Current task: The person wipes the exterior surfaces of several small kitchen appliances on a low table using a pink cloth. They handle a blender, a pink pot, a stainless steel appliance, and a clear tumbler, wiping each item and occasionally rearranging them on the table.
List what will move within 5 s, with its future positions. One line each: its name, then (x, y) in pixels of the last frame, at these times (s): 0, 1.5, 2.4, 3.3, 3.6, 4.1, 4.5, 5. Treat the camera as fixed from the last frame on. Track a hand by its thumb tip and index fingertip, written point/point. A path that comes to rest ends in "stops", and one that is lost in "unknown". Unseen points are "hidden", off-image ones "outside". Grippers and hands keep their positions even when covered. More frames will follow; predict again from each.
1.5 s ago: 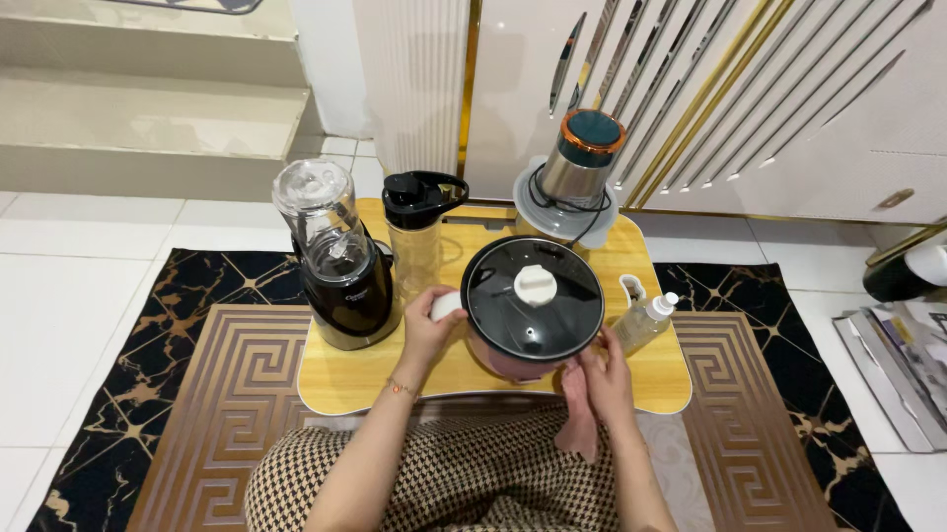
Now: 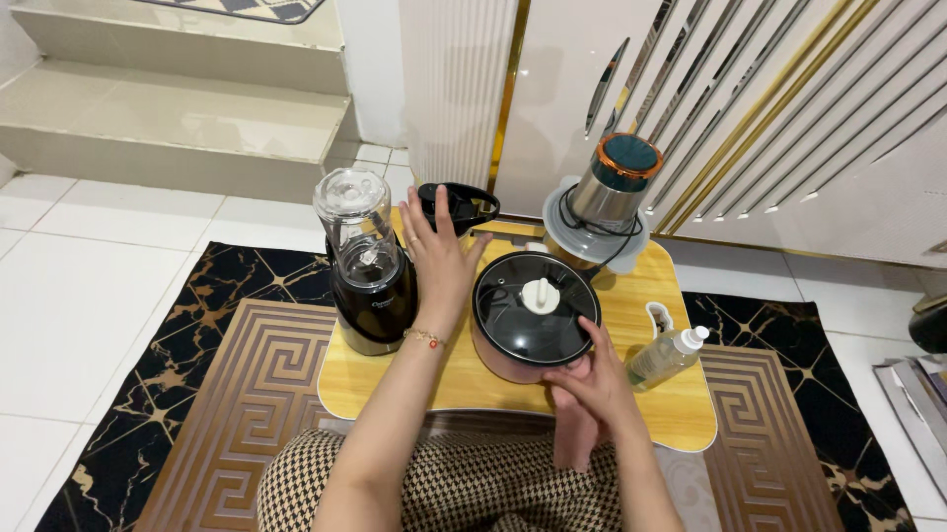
pink pot with glass lid: (533, 318) (455, 235) (462, 237) (464, 242) (465, 242) (460, 244) stops
clear tumbler with black lid: (441, 229) (431, 330) (277, 350) (339, 334) (353, 332) (356, 343) (347, 340) (347, 337)
pink cloth: (574, 421) (498, 292) (448, 273) (406, 339) (508, 315) (525, 310) (530, 316) (556, 317)
left hand: (485, 236)/(435, 190) (463, 357)/(396, 317) (321, 361)/(234, 350) (366, 354)/(304, 310) (381, 372)/(321, 332) (396, 383)/(327, 344) (395, 378)/(310, 349) (491, 350)/(478, 322)
right hand: (546, 377)/(584, 315) (462, 237)/(472, 191) (413, 259)/(423, 195) (379, 297)/(404, 241) (523, 248)/(531, 223) (526, 240)/(525, 216) (529, 260)/(537, 227) (618, 260)/(602, 272)

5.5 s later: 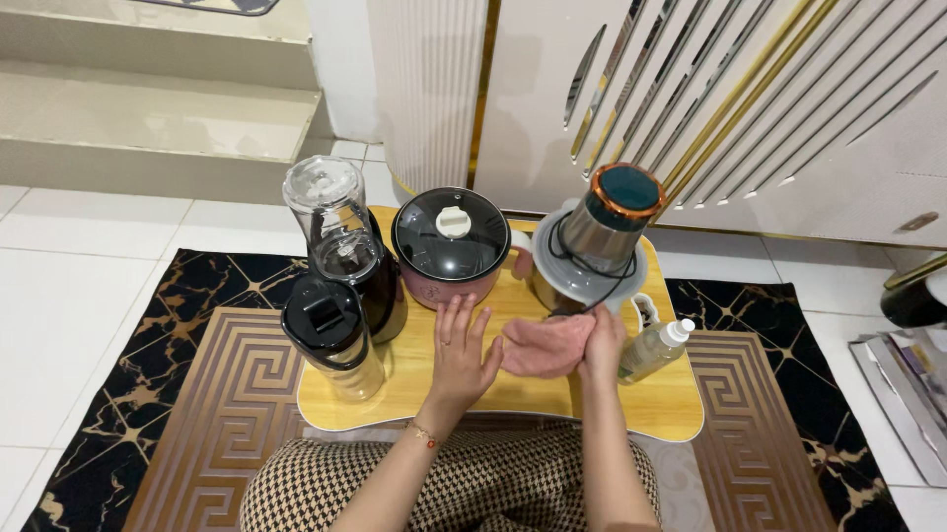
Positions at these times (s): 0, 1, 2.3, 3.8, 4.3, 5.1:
stainless steel chopper with teal top: (596, 241) (539, 337) (555, 305) (565, 298) (562, 304) (573, 305)
pink cloth: (545, 344) (575, 345) (584, 268) (603, 310) (599, 288) (614, 336)
left hand: (500, 338)/(485, 307) (570, 355)/(531, 263) (559, 296)/(550, 237) (587, 318)/(560, 235) (563, 307)/(559, 243) (582, 317)/(562, 240)
right hand: (602, 303)/(593, 308) (543, 270)/(548, 241) (554, 311)/(587, 267) (628, 268)/(616, 242) (585, 309)/(597, 288) (621, 244)/(616, 236)

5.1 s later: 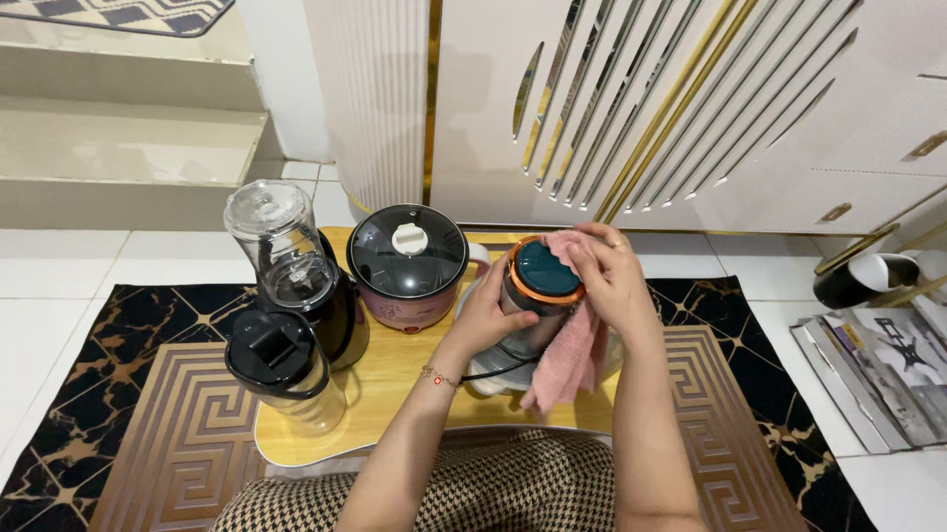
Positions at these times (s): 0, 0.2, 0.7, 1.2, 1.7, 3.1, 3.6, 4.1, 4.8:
stainless steel chopper with teal top: (530, 313) (528, 317) (526, 314) (520, 312) (528, 312) (512, 309) (513, 301) (521, 316) (500, 329)
pink cloth: (573, 340) (579, 322) (567, 282) (561, 358) (543, 326) (539, 367) (544, 365) (574, 413) (565, 428)
left hand: (540, 324)/(516, 247) (540, 326)/(515, 253) (539, 320)/(509, 246) (528, 346)/(478, 280) (510, 379)/(472, 302) (519, 361)/(461, 303) (510, 356)/(465, 303) (463, 355)/(463, 309) (448, 359)/(421, 329)
right hand: (572, 249)/(567, 241) (537, 254)/(531, 247) (581, 244)/(555, 234) (576, 359)/(560, 350) (513, 348)/(513, 314) (539, 364)/(558, 337) (560, 315)/(560, 290) (627, 372)/(612, 353) (611, 345)/(604, 328)

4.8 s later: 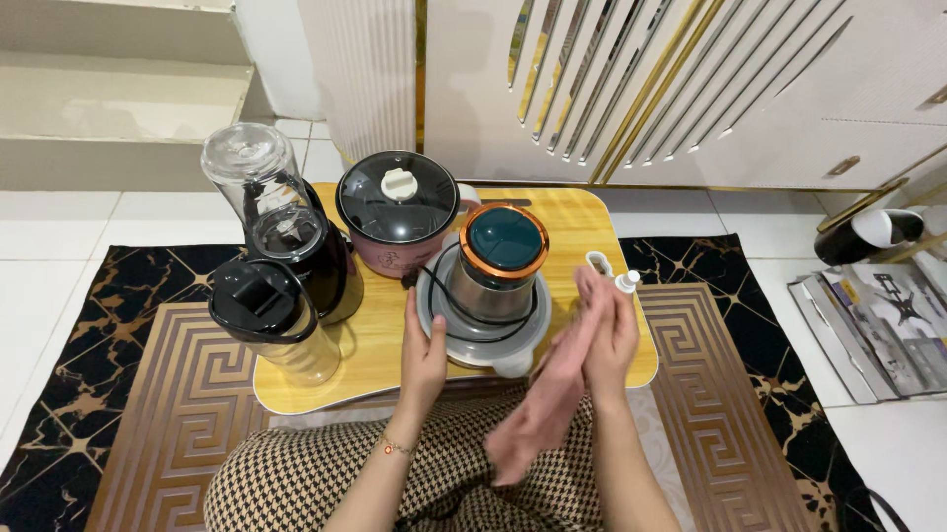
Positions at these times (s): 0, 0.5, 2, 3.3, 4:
clear tumbler with black lid: (275, 322) (275, 322) (333, 322) (333, 328) (321, 325)
stainless steel chopper with teal top: (491, 288) (494, 300) (515, 232) (515, 253) (515, 253)
pink cloth: (553, 384) (538, 361) (487, 376) (465, 360) (361, 344)
left hand: (438, 317)/(411, 288) (479, 331)/(426, 296) (377, 352)/(301, 330) (372, 359)/(303, 340) (367, 335)/(285, 304)
right hand: (601, 303)/(595, 287) (551, 302)/(546, 289) (529, 303)/(522, 309) (402, 342)/(401, 306) (362, 302)/(360, 265)

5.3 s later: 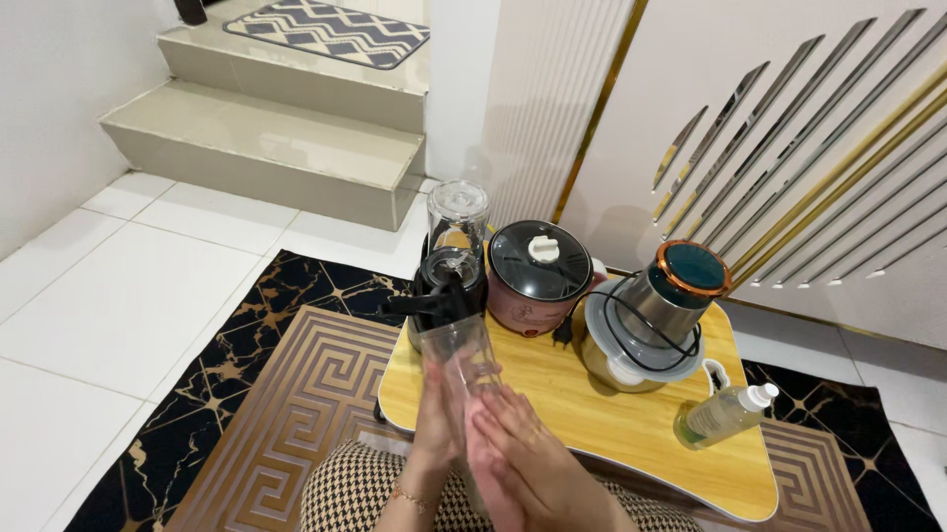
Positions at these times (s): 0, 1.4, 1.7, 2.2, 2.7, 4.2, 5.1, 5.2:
clear tumbler with black lid: (459, 355) (502, 424) (513, 425) (482, 409) (473, 415) (526, 419) (502, 382) (508, 387)
pink cloth: (488, 451) (537, 370) (569, 414) (554, 443) (554, 473) (585, 436) (519, 454) (513, 441)
left hand: (433, 360)/(478, 336) (536, 435)/(483, 360) (549, 455)/(493, 371) (537, 435)/(511, 379) (537, 439)/(506, 381) (535, 421)/(499, 378) (484, 387)/(483, 342) (491, 388)/(501, 344)
right hand: (496, 460)/(479, 409) (520, 383)/(531, 363) (559, 429)/(558, 412) (548, 454)/(544, 421) (553, 398)/(551, 380) (615, 395)/(588, 384) (484, 459)/(507, 411) (511, 433)/(531, 382)

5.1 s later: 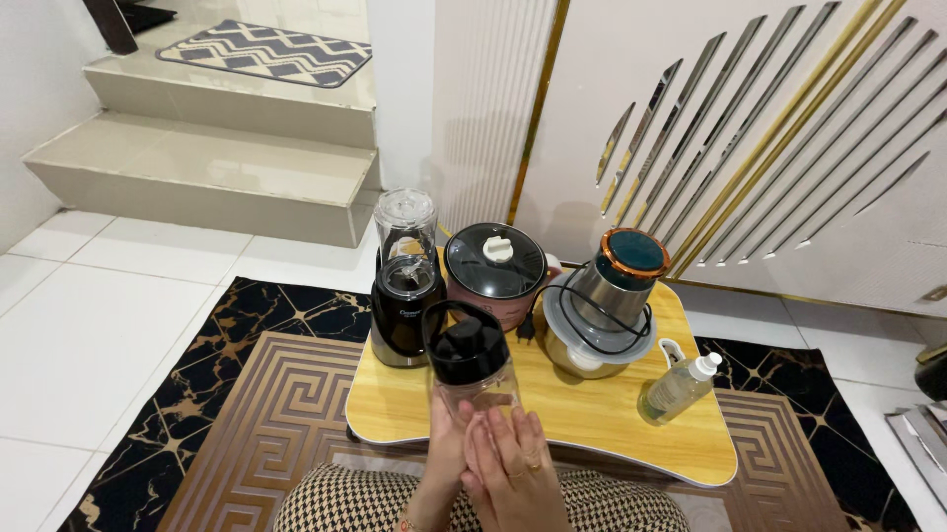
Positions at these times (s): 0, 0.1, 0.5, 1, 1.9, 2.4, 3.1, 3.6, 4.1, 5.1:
clear tumbler with black lid: (476, 392) (482, 395) (491, 399) (508, 426) (491, 426) (440, 410) (433, 396) (435, 396) (485, 394) (498, 445)
pink cloth: (496, 458) (491, 447) (479, 405) (551, 452) (526, 470) (513, 488) (537, 467) (463, 426) (498, 460) (544, 448)
left hand: (458, 397)/(455, 355) (464, 397)/(472, 354) (463, 390)/(488, 367) (466, 401)/(481, 356) (451, 408)/(454, 366) (409, 422)/(413, 358) (363, 371)/(416, 340) (394, 383)/(435, 351) (476, 410)/(483, 370) (494, 445)/(499, 385)
right hand: (463, 468)/(480, 417) (488, 440)/(502, 388) (475, 422)/(461, 386) (564, 377)/(545, 342) (526, 392)/(522, 353) (508, 442)/(496, 401) (551, 338)/(538, 366) (457, 427)/(480, 359) (543, 321)/(512, 299) (564, 393)/(546, 395)

